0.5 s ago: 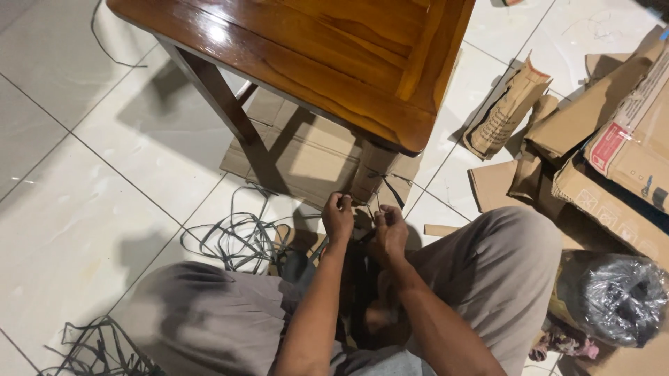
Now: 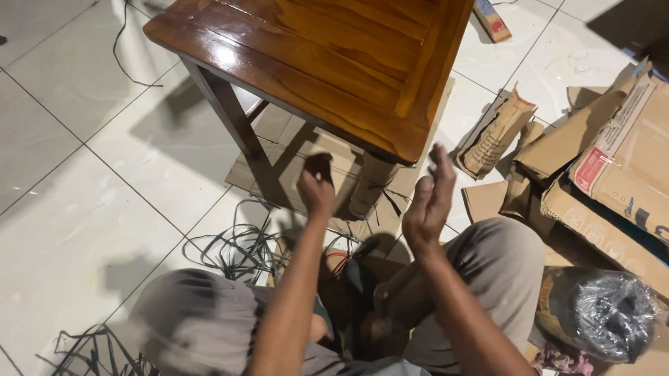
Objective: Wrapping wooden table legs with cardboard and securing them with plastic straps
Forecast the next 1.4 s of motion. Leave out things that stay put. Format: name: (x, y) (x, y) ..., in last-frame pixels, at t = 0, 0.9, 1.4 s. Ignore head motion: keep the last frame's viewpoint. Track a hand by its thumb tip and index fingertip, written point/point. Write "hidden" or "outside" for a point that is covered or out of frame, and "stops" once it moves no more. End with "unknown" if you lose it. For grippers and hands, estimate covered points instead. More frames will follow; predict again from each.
glossy wooden table: (324, 65) (328, 46) (333, 39)
cardboard leg wrap tied with black strap: (369, 188) (369, 188) (387, 167)
left hand: (329, 162)/(330, 158) (193, 43)/(159, 53) (206, 42)/(195, 39)
right hand: (425, 177)/(437, 145) (373, 114)/(376, 119) (421, 87)/(417, 88)

